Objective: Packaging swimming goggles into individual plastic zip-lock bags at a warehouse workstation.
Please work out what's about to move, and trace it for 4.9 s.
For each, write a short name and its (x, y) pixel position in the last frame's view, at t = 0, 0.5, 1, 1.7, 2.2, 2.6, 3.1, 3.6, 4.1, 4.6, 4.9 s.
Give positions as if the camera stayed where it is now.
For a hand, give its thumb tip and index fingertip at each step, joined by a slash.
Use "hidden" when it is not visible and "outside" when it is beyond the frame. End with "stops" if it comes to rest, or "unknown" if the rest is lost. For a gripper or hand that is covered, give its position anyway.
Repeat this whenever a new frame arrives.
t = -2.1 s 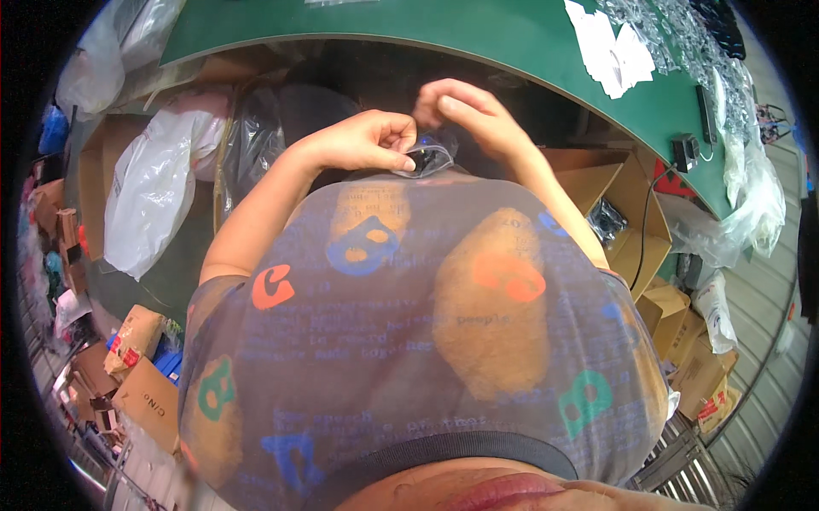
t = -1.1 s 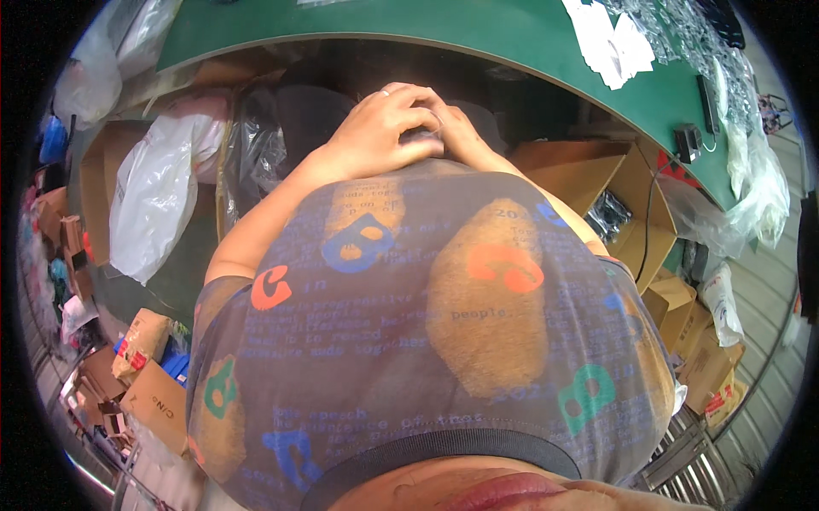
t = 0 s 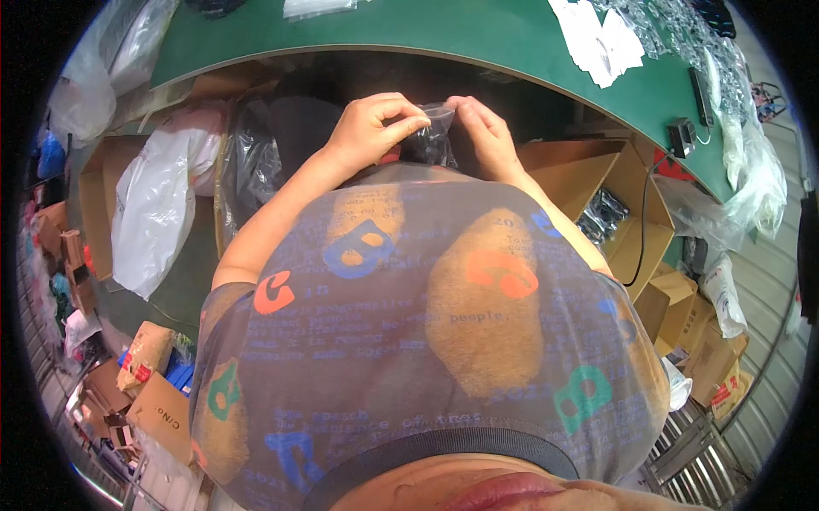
left hand: (420, 125)/(421, 122) (424, 119)/(421, 117) (434, 129)/(421, 77) (433, 128)/(415, 67) (434, 126)/(418, 65) (440, 127)/(422, 65) (444, 130)/(424, 65) (445, 132)/(427, 64) (444, 128)/(442, 110) (446, 126)/(440, 89) (448, 128)/(440, 83)
right hand: (468, 103)/(446, 108) (454, 109)/(451, 110) (463, 106)/(456, 108) (455, 109)/(453, 110) (445, 111)/(444, 109) (441, 111)/(438, 108) stops

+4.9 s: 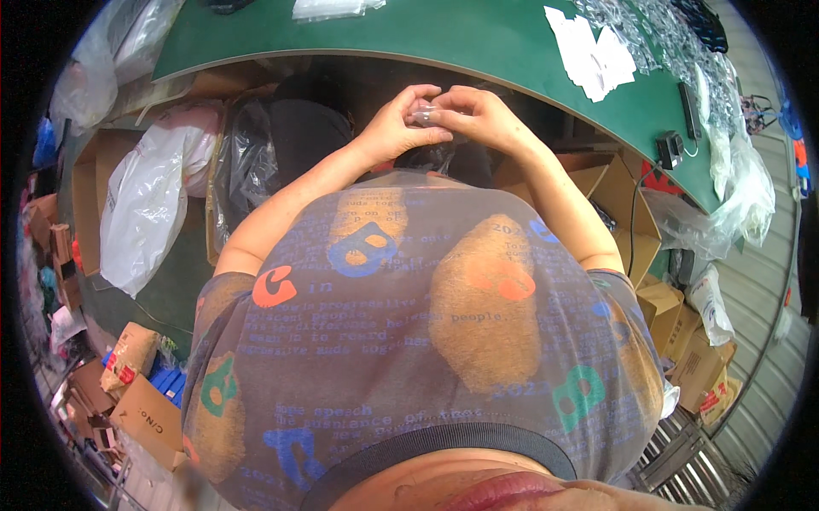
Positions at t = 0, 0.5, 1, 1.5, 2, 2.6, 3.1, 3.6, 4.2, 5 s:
black swimming goggles in clear zip bag: (427, 148) (429, 153) (432, 154) (432, 149) (435, 157) (430, 144) (434, 160) (451, 152) (694, 227) hidden
left hand: (446, 137)/(440, 94) (450, 138)/(440, 91) (452, 140)/(434, 80) (452, 135)/(428, 81) (452, 140)/(435, 82) (439, 121)/(440, 117) (435, 149)/(430, 141) (426, 149)/(425, 137) (364, 12)/(363, 12) outside
right hand: (437, 117)/(436, 112) (429, 118)/(428, 116) (429, 118)/(427, 116) (431, 102)/(426, 100) (428, 117)/(433, 118) (458, 129)/(457, 120) (462, 151)/(455, 143) (491, 153)/(490, 143) (709, 249)/(712, 240) (674, 184)/(677, 179)

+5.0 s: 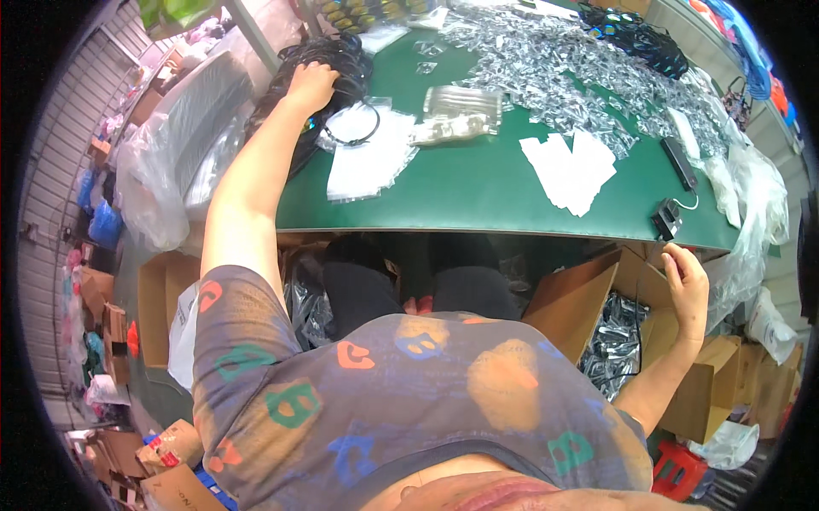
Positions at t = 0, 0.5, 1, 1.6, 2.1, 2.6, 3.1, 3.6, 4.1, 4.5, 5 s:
black swimming goggles with mirrored lenses: hidden (355, 57) (400, 273) (378, 265) (373, 244) (388, 232) (353, 228) (410, 263) (436, 263) stops
left hand: (329, 89)/(333, 79) (301, 64)/(314, 38) (404, 277)/(413, 276) (384, 266)/(392, 259) (377, 244)/(387, 238) (396, 242)/(399, 231) (336, 239)/(330, 217) (408, 263)/(412, 269) (429, 258)/(448, 258) (439, 281)/(450, 261) (437, 277)/(448, 268)
right hand: (668, 256)/(670, 249) (576, 204)/(600, 138) (455, 154)/(453, 147) (482, 122)/(490, 121) (442, 167)/(447, 172) (410, 246)/(404, 216) (453, 268)/(441, 253) (551, 121)/(557, 118) (449, 299)/(447, 290) (558, 190)/(563, 180) (581, 186)/(584, 184)

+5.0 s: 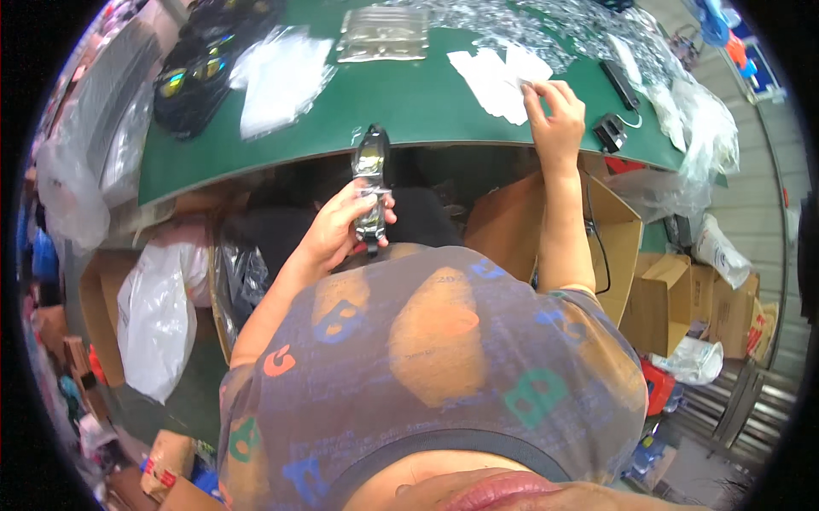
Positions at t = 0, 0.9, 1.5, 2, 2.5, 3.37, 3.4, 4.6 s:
black swimming goggles with mirrored lenses: (371, 187) (363, 183) (347, 169) (355, 167) (375, 176) (343, 226) (346, 226) (386, 180)
white paper slip: (527, 74) (363, 165) (333, 153) (350, 162) (374, 177) (341, 194) (341, 194) hidden
left hand: (370, 197)/(382, 186) (358, 188)/(377, 171) (332, 180)/(361, 149) (354, 187)/(355, 157) (375, 191)/(385, 184) (338, 201)/(368, 208) (342, 204)/(370, 212) (273, 89)/(270, 86)
right hand: (524, 92)/(526, 90) (373, 215)/(369, 195) (387, 175)/(359, 183) (376, 90)/(374, 67) (378, 110)/(379, 86) (390, 198)/(341, 184) (388, 206)/(336, 190) (381, 217)/(384, 195)

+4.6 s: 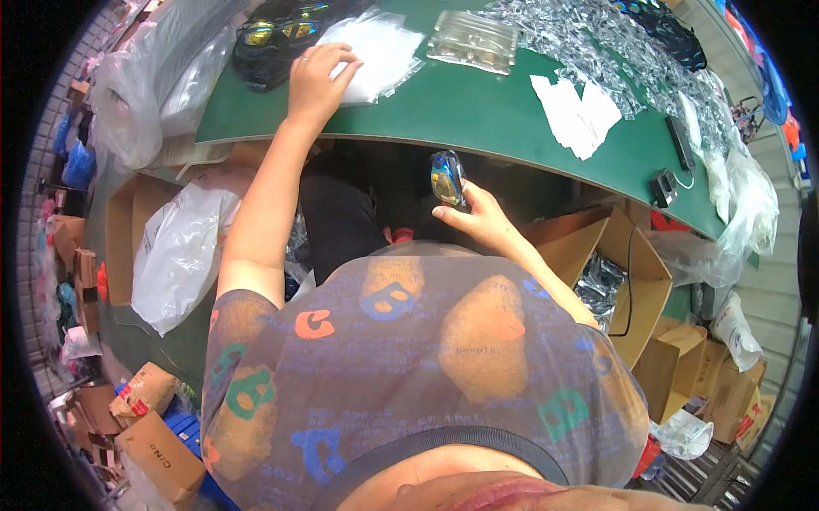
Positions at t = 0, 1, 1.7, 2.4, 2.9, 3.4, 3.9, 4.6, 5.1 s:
black swimming goggles with mirrored lenses: (448, 180) (492, 167) (451, 181) (438, 184) (444, 189) (428, 190) (430, 204) (429, 200) (415, 190)
clear plastic zip bag: hidden (399, 141) (408, 206) (422, 205) (416, 194) (425, 183) (427, 193) (411, 174) (403, 171)
left hand: (358, 67)/(355, 63) (417, 176)/(418, 168) (413, 206)/(413, 201) (422, 217)/(423, 212) (392, 181)/(393, 181) (403, 192)/(408, 188) (405, 195)/(406, 178) (409, 199)/(406, 204) (406, 201)/(402, 201)
right hand: (436, 214)/(442, 194) (468, 199)/(474, 178) (432, 206)/(436, 191) (433, 213)/(433, 193) (438, 215)/(441, 192) (427, 216)/(432, 193) (440, 233)/(451, 211) (434, 197)/(420, 207) (421, 220)/(421, 192)

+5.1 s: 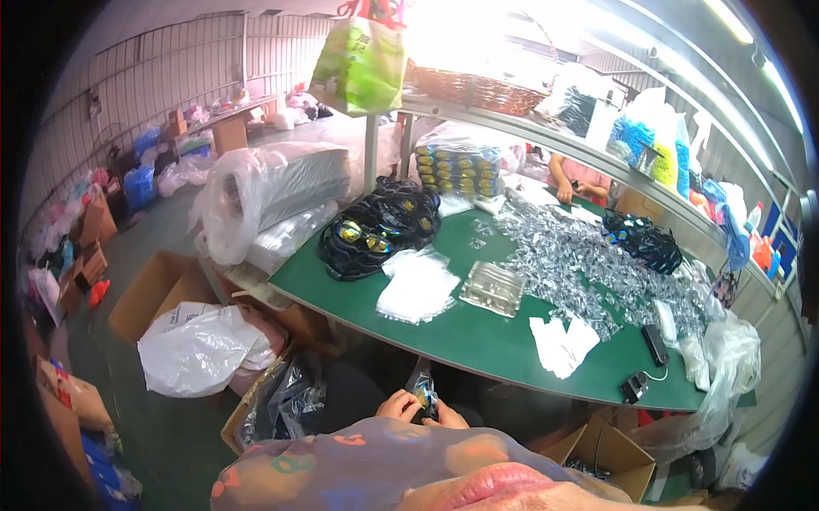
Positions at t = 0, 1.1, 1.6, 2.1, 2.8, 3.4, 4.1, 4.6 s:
black swimming goggles with mirrored lenses: (425, 399) (426, 410) (421, 423) (421, 419) (418, 421) (426, 410) (421, 416) (417, 410)
clear plastic zip bag: (420, 381) (423, 397) (404, 398) (404, 390) (399, 399) (422, 395) (415, 406) (411, 401)
left hand: (417, 403)/(414, 404) (416, 415)/(414, 412) (413, 428)/(412, 426) (418, 431)/(416, 425) (412, 406)/(421, 411) (417, 417)/(415, 411) (411, 413)/(412, 412) (408, 412)/(407, 410)
right hand: (424, 422)/(429, 401) (423, 428)/(415, 413) (431, 421)/(419, 419) (428, 426)/(418, 415) (428, 438)/(434, 411) (427, 428)/(432, 412) (430, 413)/(426, 414) (418, 416)/(418, 412)

